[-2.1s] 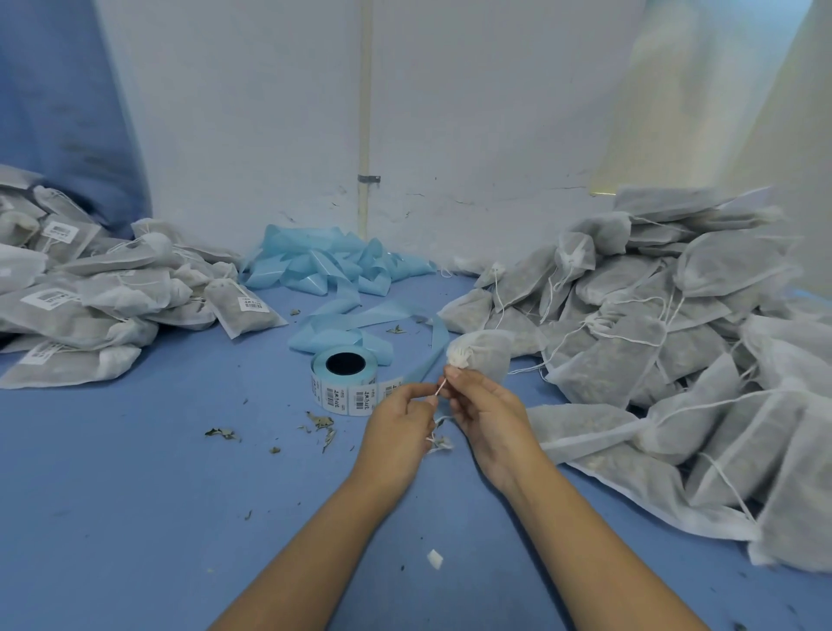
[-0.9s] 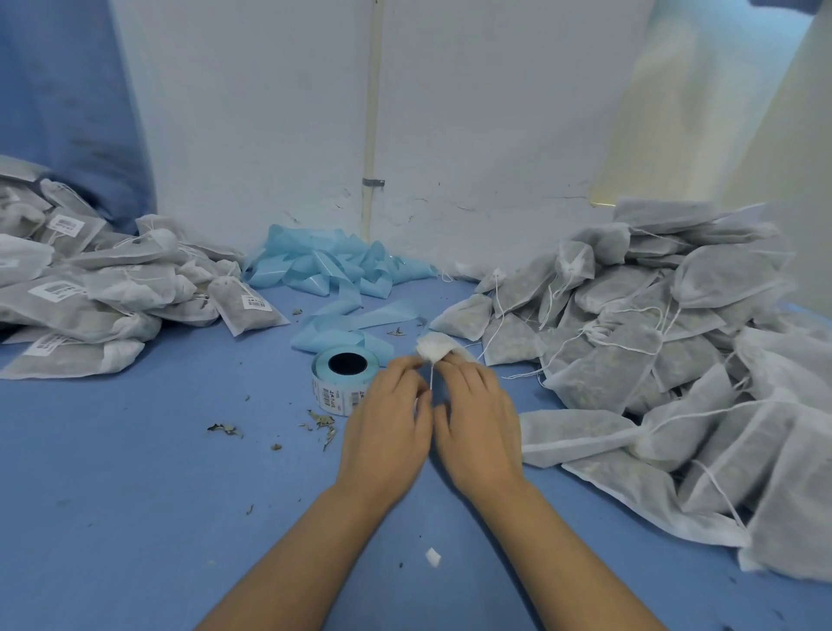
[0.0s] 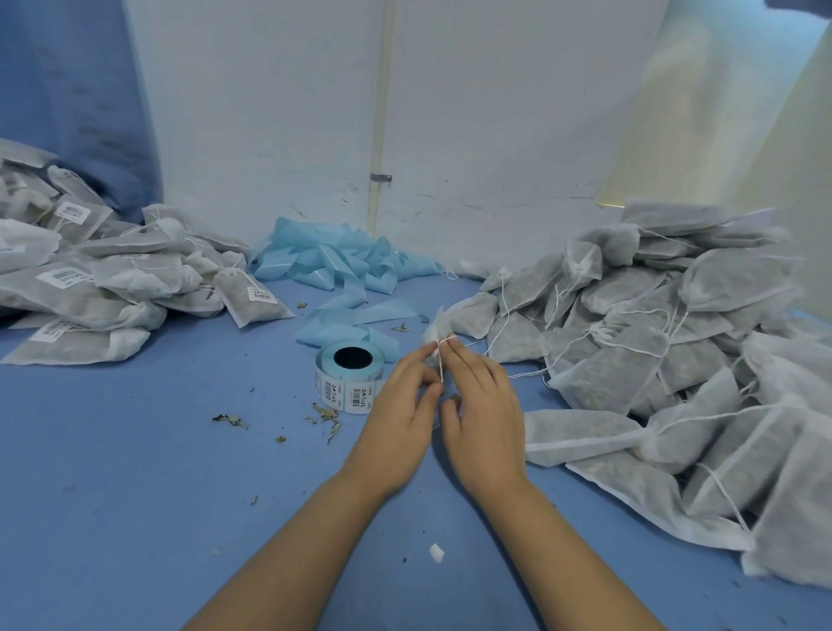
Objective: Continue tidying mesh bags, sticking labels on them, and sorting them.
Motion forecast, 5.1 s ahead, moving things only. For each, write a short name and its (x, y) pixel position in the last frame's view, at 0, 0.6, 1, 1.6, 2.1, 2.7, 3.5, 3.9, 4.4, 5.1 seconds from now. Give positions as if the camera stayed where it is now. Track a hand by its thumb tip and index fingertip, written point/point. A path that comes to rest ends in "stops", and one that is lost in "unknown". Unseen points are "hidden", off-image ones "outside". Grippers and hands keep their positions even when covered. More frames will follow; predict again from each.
white mesh drawstring bag: (438, 333) (448, 378) (443, 369) (449, 356) (443, 355) (433, 356) (425, 354) (430, 342) (415, 335) (411, 340)
left hand: (434, 384)/(446, 389) (442, 385)/(449, 400) (416, 364)/(423, 376) (418, 367)/(429, 375) (413, 368)/(421, 377) (404, 370)/(415, 377) (404, 390)/(423, 362) (406, 348)/(412, 337) (376, 292)/(391, 310) (410, 326)/(389, 317)
right hand: (453, 400)/(442, 346) (469, 366)/(473, 354) (423, 389)/(418, 387) (425, 387)/(430, 394) (426, 384)/(422, 382) (425, 394)/(426, 390) (442, 394)/(435, 390) (449, 399)/(450, 398) (429, 368)/(439, 369) (428, 367)/(437, 369)

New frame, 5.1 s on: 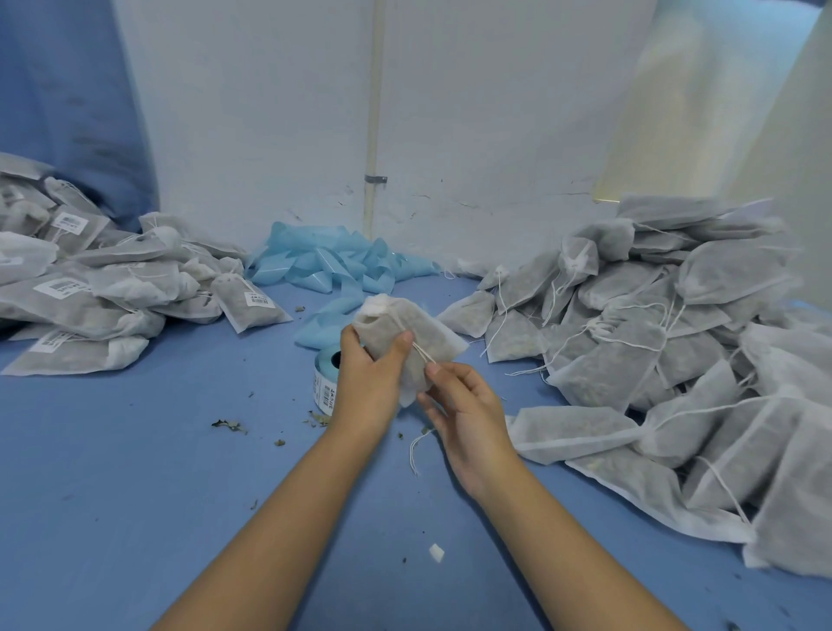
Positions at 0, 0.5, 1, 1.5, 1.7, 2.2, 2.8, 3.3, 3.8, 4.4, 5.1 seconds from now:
white mesh drawstring bag: (407, 341) (396, 356) (391, 420) (400, 426) (404, 427) (404, 425) (411, 372) (395, 350) (408, 362) (442, 349) (126, 258)
white barcode label: hidden hidden (428, 391) hidden hidden hidden hidden (404, 360) (408, 390) (442, 372) hidden
left hand: (406, 327)/(385, 319) (381, 348)/(385, 331) (384, 390)/(393, 398) (394, 408)/(421, 394) (396, 410)/(424, 394) (394, 399)/(421, 390) (406, 362)/(402, 336) (392, 339)/(384, 325) (405, 352)/(402, 332) (436, 379)/(441, 383) (385, 337)/(364, 315)
right hand: (425, 367)/(434, 369) (404, 400)/(406, 413) (443, 375)/(435, 378) (430, 393)/(426, 367) (430, 395)/(417, 383) (439, 380)/(432, 376) (455, 355)/(449, 343) (419, 376)/(411, 365) (417, 374)/(430, 337) (451, 361)/(450, 356) (457, 367)/(459, 354)

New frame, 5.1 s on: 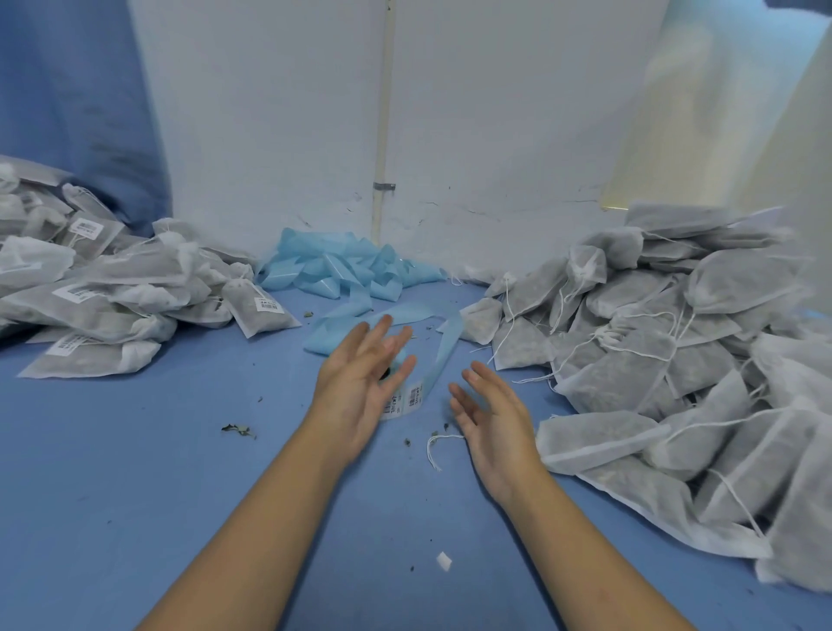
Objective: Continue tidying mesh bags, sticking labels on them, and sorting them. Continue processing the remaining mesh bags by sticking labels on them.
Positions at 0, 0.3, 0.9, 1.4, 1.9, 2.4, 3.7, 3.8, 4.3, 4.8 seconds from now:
white mesh drawstring bag: (520, 345) (520, 345) (516, 339) (470, 342) (452, 355) (480, 363) (475, 370) (477, 371) (459, 356) (419, 355)
left hand: (394, 344)/(372, 322) (436, 353)/(449, 336) (448, 383)/(472, 373) (452, 385)/(447, 346) (433, 368)/(425, 348) (438, 391)/(436, 410) (444, 416)/(466, 400) (443, 407)/(455, 408) (434, 392)/(432, 397) (447, 397)/(460, 386)
right hand: (465, 374)/(467, 362) (498, 365)/(513, 345) (516, 360)/(509, 354) (483, 370)/(456, 355) (455, 392)/(463, 384) (482, 378)/(478, 385) (471, 395)/(462, 388) (474, 388)/(462, 380) (469, 392)/(464, 408) (464, 417)/(450, 363)

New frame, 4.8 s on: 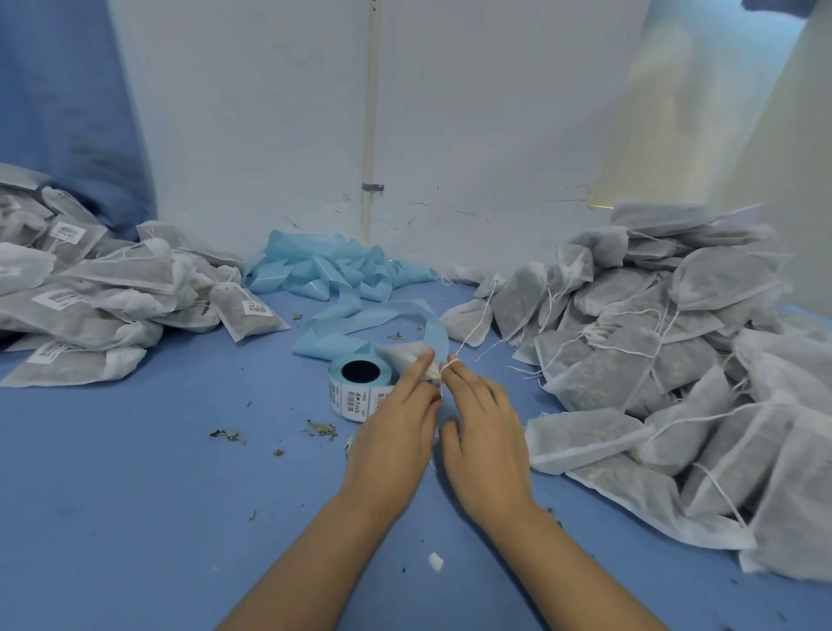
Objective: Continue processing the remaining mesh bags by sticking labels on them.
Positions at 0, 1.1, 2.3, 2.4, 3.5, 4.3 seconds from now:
white mesh drawstring bag: (408, 356) (451, 383) (437, 377) (436, 378) (423, 361) (429, 356)
left hand: (437, 398)/(449, 386) (426, 382)/(433, 390) (424, 384)/(434, 390) (419, 383)/(429, 389) (395, 348)/(402, 345) (432, 356)/(372, 322)
right hand: (455, 417)/(439, 363) (431, 402)/(426, 401) (454, 391)/(454, 393) (456, 390)/(458, 392) (477, 394)/(470, 396) (451, 380)/(463, 384)

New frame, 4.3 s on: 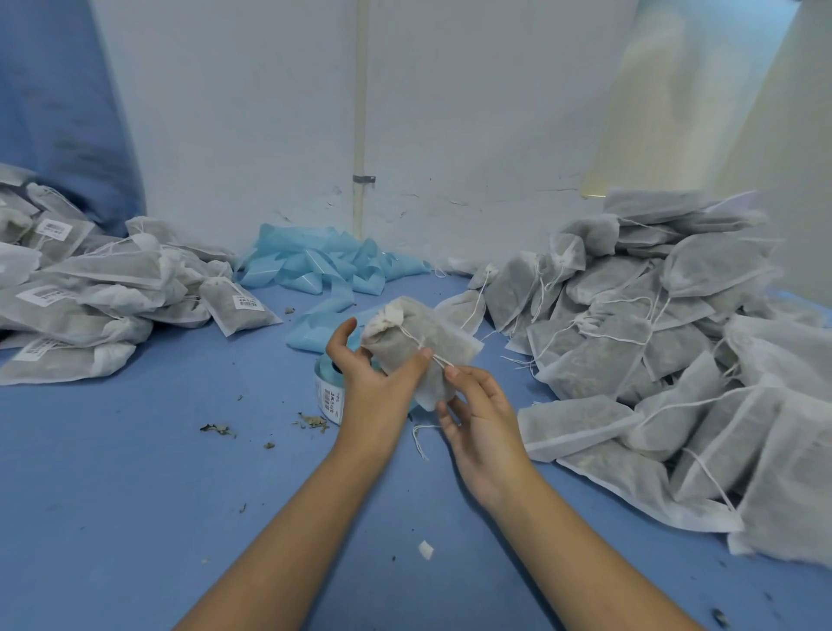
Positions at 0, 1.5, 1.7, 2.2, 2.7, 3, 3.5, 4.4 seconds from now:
white mesh drawstring bag: (419, 346) (394, 415) (393, 418) (394, 420) (390, 415) (402, 370) (383, 357) (436, 342)
white barcode label: hidden (437, 382) (425, 372) (423, 387) (470, 365) (469, 343) (392, 374) (426, 378)
left hand: (422, 347)/(361, 313) (383, 398)/(403, 396) (382, 413)/(404, 393) (384, 416)/(406, 395) (382, 405)/(398, 385) (403, 355)/(400, 329) (387, 345)/(380, 321) (438, 369)/(431, 350)
right hand: (442, 370)/(453, 374) (461, 378)/(453, 365) (438, 394)/(449, 347) (432, 388)/(423, 383) (484, 370)/(479, 365) (473, 356)/(467, 340) (411, 391)/(402, 371) (434, 359)/(432, 354)

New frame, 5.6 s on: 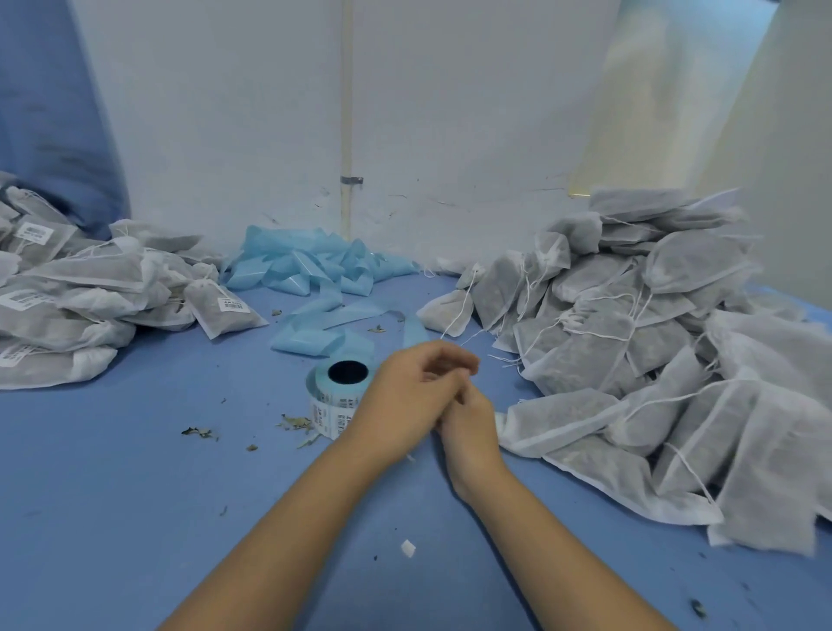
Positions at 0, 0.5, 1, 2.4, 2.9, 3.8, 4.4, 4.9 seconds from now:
white mesh drawstring bag: (556, 420) (500, 358) (454, 307) (422, 347) (392, 350) (424, 373) (410, 348) (412, 358)
roll of barcode labels on blue backing: (343, 392) (343, 392) (343, 392) (293, 338) (284, 362) stops

